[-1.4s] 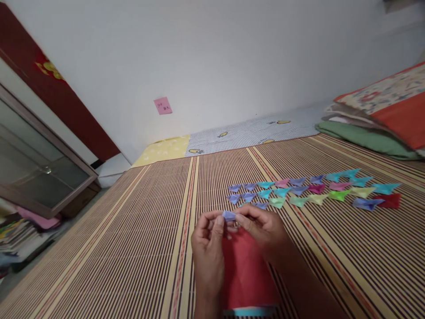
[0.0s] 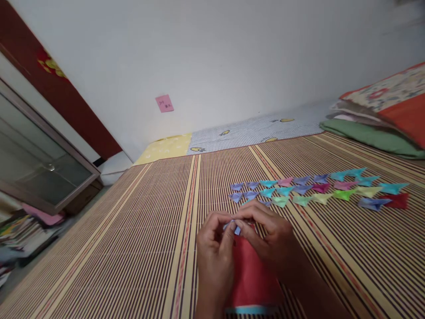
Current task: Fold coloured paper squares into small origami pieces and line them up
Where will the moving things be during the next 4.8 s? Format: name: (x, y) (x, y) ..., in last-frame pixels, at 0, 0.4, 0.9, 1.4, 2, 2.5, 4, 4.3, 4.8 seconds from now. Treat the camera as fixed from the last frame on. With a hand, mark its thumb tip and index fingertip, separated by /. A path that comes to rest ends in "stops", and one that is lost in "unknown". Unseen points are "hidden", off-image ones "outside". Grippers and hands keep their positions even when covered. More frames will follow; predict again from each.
small lavender origami piece: (235, 228) (236, 227) (234, 222) (236, 224) (240, 225) (239, 228) (235, 219) stops
left hand: (234, 220)/(238, 224) (233, 220)/(237, 226) (231, 216)/(232, 219) (233, 217)/(237, 225) (239, 218)/(243, 227) (245, 227)/(246, 234) (235, 224)/(236, 226) (232, 223)/(235, 228) (224, 220)/(229, 225)
right hand: (240, 218)/(234, 223) (244, 216)/(242, 225) (249, 213)/(246, 220) (248, 216)/(247, 226) (252, 221)/(249, 228) (251, 223)/(250, 232) (241, 219)/(239, 229) (238, 220)/(237, 230) (245, 218)/(241, 225)

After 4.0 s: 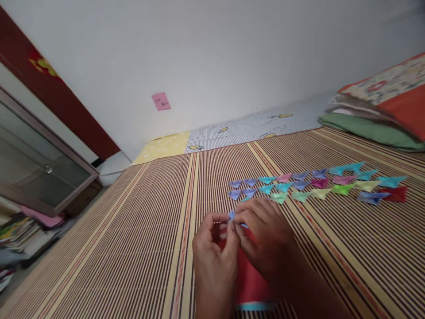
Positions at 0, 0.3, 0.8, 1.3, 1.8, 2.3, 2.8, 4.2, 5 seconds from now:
small lavender origami piece: (232, 217) (230, 218) (231, 218) (230, 220) (231, 221) (233, 223) (235, 229) (234, 225) (236, 222)
left hand: (232, 222)/(233, 225) (229, 221)/(232, 227) (221, 218)/(226, 223) (229, 221)/(229, 223) (227, 220)/(228, 224) (228, 217)/(229, 224) (227, 223)/(237, 224) (229, 225)/(237, 233) (226, 227)/(238, 229)
right hand: (238, 218)/(236, 228) (235, 219)/(234, 228) (242, 216)/(238, 223) (238, 219)/(234, 228) (238, 223)/(237, 234) (240, 223)/(239, 233) (239, 221)/(236, 231) (245, 223)/(238, 228) (249, 223)/(242, 225)

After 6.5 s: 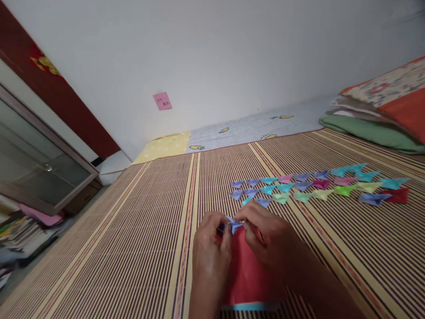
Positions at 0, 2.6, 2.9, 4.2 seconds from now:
small lavender origami piece: (233, 224) (338, 198) (341, 199) (354, 208)
red paper square: (248, 268) (248, 268) (248, 268) (238, 259)
left hand: (226, 224)/(234, 229) (225, 216)/(218, 207) (228, 216)/(220, 208) outside
right hand: (249, 223)/(238, 228) (340, 188)/(342, 182) (348, 193)/(350, 191) (224, 281)/(222, 266)

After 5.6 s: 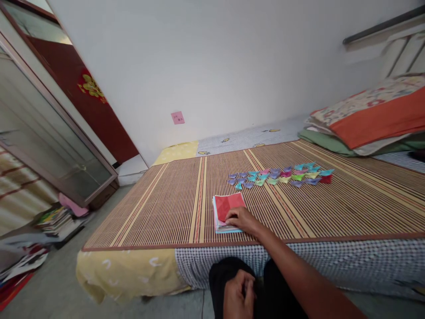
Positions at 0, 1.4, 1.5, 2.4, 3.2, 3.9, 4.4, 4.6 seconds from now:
red paper square: hidden (275, 288) (280, 291) outside (315, 318) outside outside (300, 300)
left hand: (252, 279)/(255, 287) (260, 277)/(263, 270) (260, 280)/(264, 270) (294, 309)/(279, 315) outside (288, 306)/(289, 290) outside/(301, 309) (297, 312)/(293, 318)

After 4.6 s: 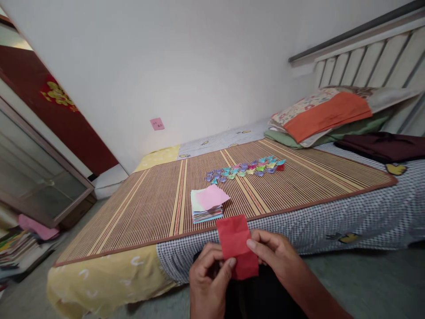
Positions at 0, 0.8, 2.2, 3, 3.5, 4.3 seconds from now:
red paper square: (237, 247) (236, 243) (235, 260) (234, 266) (235, 274) (219, 262)
left hand: (236, 256)/(236, 264) (236, 250)/(240, 245) (220, 264)/(246, 270) (232, 276)/(245, 266) (239, 278)/(235, 253) (214, 254)/(219, 269)
right hand: (245, 240)/(256, 258) (248, 249)/(248, 258) (239, 243)/(243, 262) (238, 247)/(239, 264) (239, 249)/(231, 251) (251, 261)/(230, 255)

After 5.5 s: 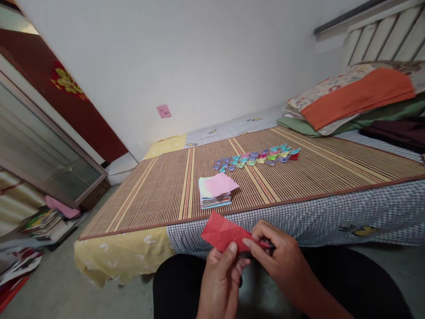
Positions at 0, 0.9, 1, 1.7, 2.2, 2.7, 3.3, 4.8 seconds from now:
red paper square: (229, 236) (236, 232) (238, 235) (241, 255) (234, 240) (236, 235) (239, 247) (242, 240)
left hand: (239, 242)/(238, 240) (236, 241)/(233, 225) (240, 242)/(238, 229) (237, 241)/(242, 236) (225, 235)/(215, 215) (239, 238)/(243, 238) (241, 241)/(252, 251) (255, 251)/(256, 252)
right hand: (248, 236)/(258, 252) (246, 238)/(245, 239) (247, 237)/(248, 245) (253, 244)/(246, 251) (250, 250)/(241, 254) (248, 238)/(251, 249) (251, 239)/(257, 251) (245, 238)/(245, 241)

